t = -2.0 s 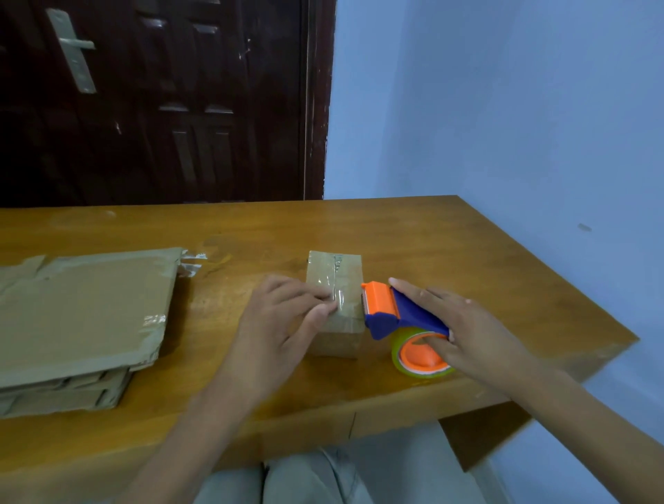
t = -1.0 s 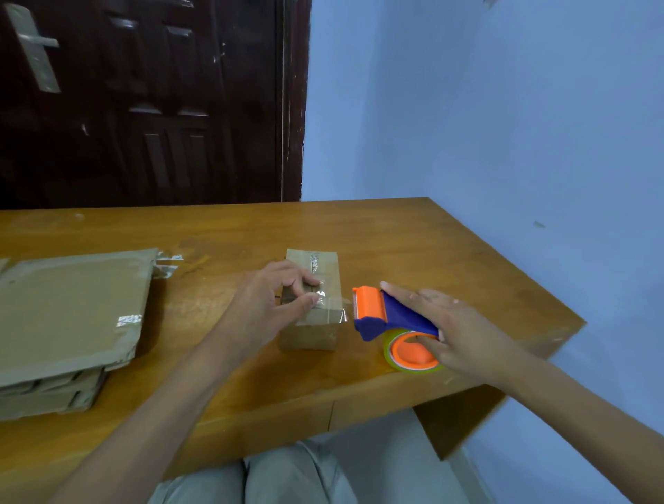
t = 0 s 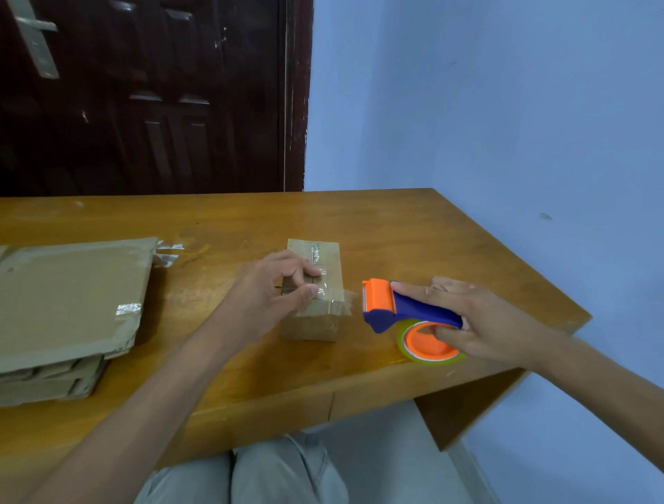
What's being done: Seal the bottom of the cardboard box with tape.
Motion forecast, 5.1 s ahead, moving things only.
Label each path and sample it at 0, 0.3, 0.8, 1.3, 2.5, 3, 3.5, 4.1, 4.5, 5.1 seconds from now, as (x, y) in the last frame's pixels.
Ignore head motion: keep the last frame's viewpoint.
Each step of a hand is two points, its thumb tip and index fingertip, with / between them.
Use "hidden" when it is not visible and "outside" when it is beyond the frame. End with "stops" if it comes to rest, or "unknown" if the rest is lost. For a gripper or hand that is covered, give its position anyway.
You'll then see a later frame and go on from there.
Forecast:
blue and orange tape dispenser: (413, 317) (414, 312) (397, 296) (372, 311) (375, 275) (393, 272) stops
left hand: (315, 291)/(303, 303) (315, 292)/(302, 302) (324, 287)/(304, 301) (325, 295)/(305, 303) (305, 287)/(317, 282) (300, 281)/(314, 277) (285, 297)/(309, 282) (282, 307)/(297, 280) (277, 310)/(293, 282) (284, 304)/(287, 282)
right hand: (431, 326)/(395, 282) (430, 321)/(388, 283) (406, 295)/(355, 272) (374, 303)/(356, 299) (380, 280)/(363, 245) (335, 256)/(319, 251) (335, 276)/(318, 264) (340, 272)/(318, 267) (354, 296)/(323, 269) (347, 298)/(325, 271)

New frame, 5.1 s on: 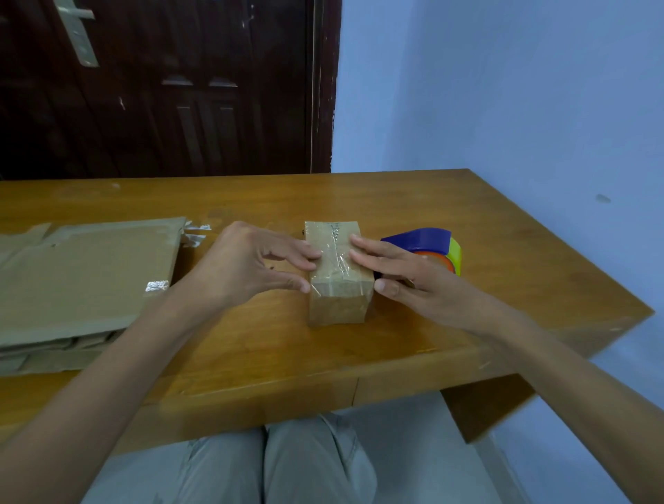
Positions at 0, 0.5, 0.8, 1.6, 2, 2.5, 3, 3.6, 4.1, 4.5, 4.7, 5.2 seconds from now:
small cardboard box: (338, 273) (339, 272) (339, 271) (336, 268) (336, 268) (336, 265) (336, 266) (335, 261) (321, 277) (311, 270) (311, 273) (312, 275)
left hand: (309, 285)/(312, 262) (314, 285)/(312, 259) (315, 282)/(314, 266) (319, 273)/(313, 260) (332, 275)/(319, 261) (336, 276)/(318, 255) (328, 273)/(320, 249) (323, 262)/(331, 237) (333, 225)/(330, 236) (295, 235)/(285, 223) (289, 240)/(293, 219) (264, 237)/(268, 229)
right hand: (374, 281)/(352, 252) (370, 281)/(353, 249) (369, 279)/(356, 249) (365, 270)/(356, 244) (356, 277)/(356, 246) (348, 273)/(353, 249) (355, 268)/(353, 246) (351, 240)/(348, 248) (321, 240)/(311, 234) (306, 242)/(342, 215) (331, 238)/(344, 219) (361, 241)/(342, 231)

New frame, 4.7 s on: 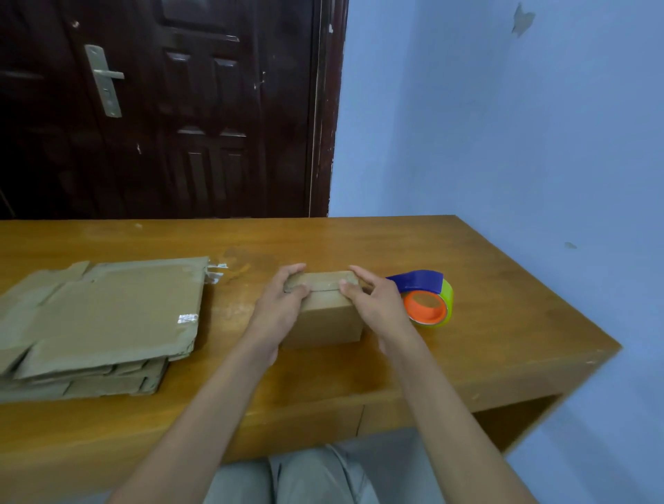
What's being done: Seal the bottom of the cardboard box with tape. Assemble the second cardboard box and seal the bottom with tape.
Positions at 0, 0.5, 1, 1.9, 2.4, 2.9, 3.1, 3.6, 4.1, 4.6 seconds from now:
small cardboard box: (322, 309) (325, 312) (327, 318) (283, 292) (282, 250) (282, 249) (271, 239) stops
larger cardboard box: (104, 315) (104, 315) (104, 315) (104, 315) (104, 315) (104, 315) (104, 315) (135, 311) (131, 320) (188, 283)
left hand: (304, 279)/(307, 262) (283, 277)/(284, 269) (285, 283)/(287, 285) (268, 299)/(252, 267) (271, 257)/(259, 238) (271, 262)/(260, 233) (257, 263)/(245, 217) (126, 294)/(95, 280) (92, 296)/(53, 286) (80, 241)/(38, 234)
right hand: (340, 278)/(350, 262) (366, 281)/(348, 271) (364, 283)/(356, 299) (316, 293)/(326, 271) (310, 256)/(320, 236) (310, 254)/(316, 237) (319, 254)/(336, 218) (230, 288)/(240, 305) (177, 315)/(199, 303) (259, 286)/(269, 257)

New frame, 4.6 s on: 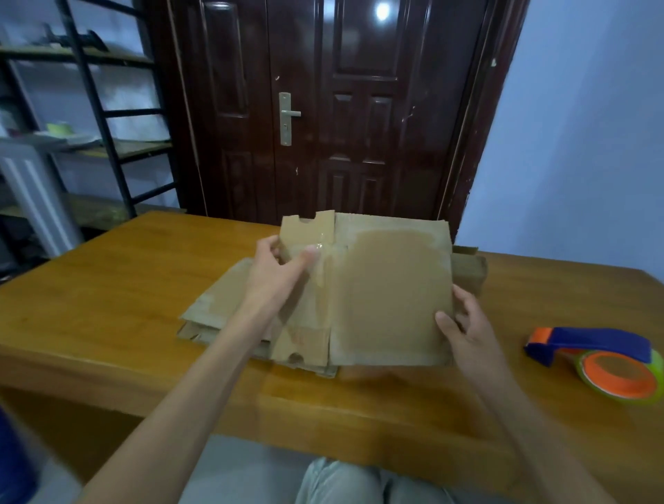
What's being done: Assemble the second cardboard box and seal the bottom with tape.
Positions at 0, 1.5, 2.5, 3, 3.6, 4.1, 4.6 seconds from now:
larger cardboard box: (363, 291) (516, 324) (522, 337) (504, 340) (504, 339) (493, 343) (530, 342)
left hand: (314, 245)/(279, 235) (471, 335)/(427, 236) (456, 323)/(451, 277) (445, 302)/(433, 272) (427, 278)/(442, 273) (415, 279)/(436, 278) (483, 279)/(492, 279)
right hand: (436, 308)/(445, 282) (572, 310)/(542, 280) (551, 326)/(538, 294) (561, 304)/(538, 291) (567, 292)/(536, 295) (551, 296)/(523, 294) (602, 315)/(576, 309)

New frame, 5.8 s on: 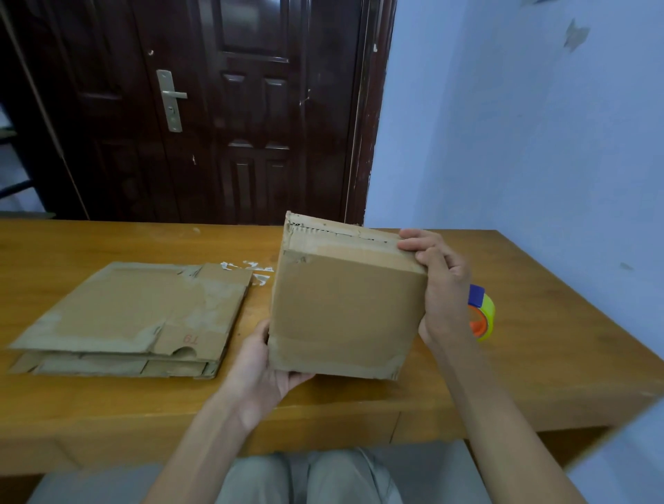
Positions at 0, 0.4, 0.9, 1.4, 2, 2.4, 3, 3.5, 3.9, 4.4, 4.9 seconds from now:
blue and orange tape dispenser: (480, 312) (480, 312) (480, 312) (480, 312) (480, 312) (480, 312) (480, 312) (480, 312) (480, 312) (480, 312) (451, 299)
larger cardboard box: (347, 299) (353, 298) (349, 311) (370, 305) (359, 318) (354, 323) (346, 322) (345, 333) (344, 330) (348, 326) (349, 330)
left hand: (277, 327)/(295, 315) (268, 320)/(294, 337) (269, 302)/(287, 334) (298, 295)/(311, 298) (283, 310)/(292, 319) (280, 314)/(292, 315) (275, 313)/(287, 304) (264, 323)/(277, 326) (283, 259)/(296, 243) (302, 288)/(322, 277) (298, 289)/(319, 278)
right hand: (418, 255)/(399, 251) (425, 257)/(404, 254) (411, 263)/(390, 263) (442, 273)/(425, 264) (417, 277)/(395, 292) (404, 286)/(389, 295) (399, 278)/(390, 291) (396, 284)/(390, 296) (395, 290)/(411, 254) (407, 289)/(387, 278) (432, 313)/(432, 282)

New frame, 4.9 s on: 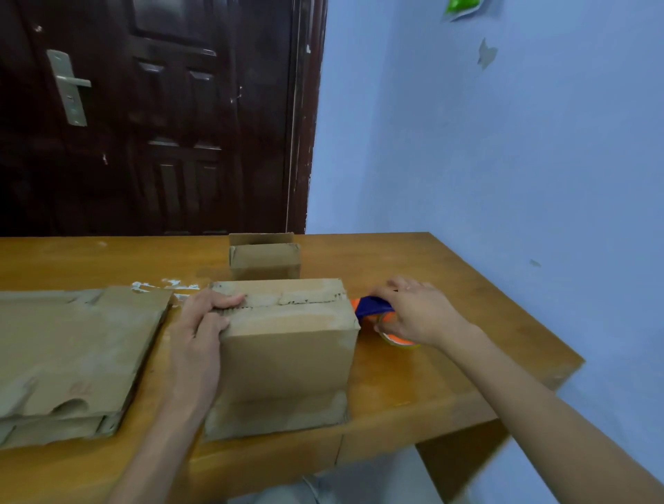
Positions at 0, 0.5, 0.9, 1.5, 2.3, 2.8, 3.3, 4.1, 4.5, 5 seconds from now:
blue and orange tape dispenser: (386, 317) (379, 321) (386, 321) (414, 270) (381, 304) (376, 306) (369, 299) (376, 298) (356, 300) (354, 295)
larger cardboard box: (282, 355) (223, 342) (252, 345) (262, 340) (255, 344) stops
left hand: (219, 315)/(246, 299) (220, 254)/(241, 263) (350, 292)/(332, 305) (311, 248)/(330, 248) (295, 255)/(326, 259) (322, 307)/(321, 261) (323, 311)/(325, 261) (323, 316)/(338, 263) (318, 314)/(327, 267) (323, 318)/(336, 282)
right hand: (372, 323)/(371, 290) (371, 322)/(367, 289) (376, 324)/(367, 289) (398, 278)/(399, 233) (371, 304)/(368, 266) (363, 309)/(379, 263) (350, 317)/(366, 272) (359, 310)/(370, 265) (355, 303)/(368, 261) (368, 296)/(365, 274)

